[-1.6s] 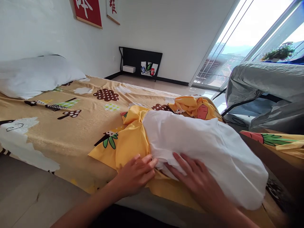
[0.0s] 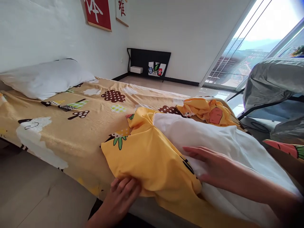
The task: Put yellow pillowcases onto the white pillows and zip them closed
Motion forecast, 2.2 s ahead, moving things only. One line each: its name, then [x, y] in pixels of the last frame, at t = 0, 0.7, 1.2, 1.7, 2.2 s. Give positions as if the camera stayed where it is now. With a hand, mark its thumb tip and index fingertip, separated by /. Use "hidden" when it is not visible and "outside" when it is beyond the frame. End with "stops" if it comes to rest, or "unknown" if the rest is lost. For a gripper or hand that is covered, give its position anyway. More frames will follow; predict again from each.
yellow printed pillowcase: [147, 155] [142, 154] [136, 160] [134, 151] [140, 146]
white pillow: [221, 152] [221, 157] [227, 161] stops
left hand: [134, 196]/[142, 188] [165, 202]/[164, 199] [127, 206]/[131, 210] [130, 179]/[136, 172] [132, 151]/[130, 150]
right hand: [198, 176]/[184, 150] [189, 174]/[174, 171] [168, 188]/[151, 175] [147, 167]/[150, 170] [143, 150]/[150, 154]

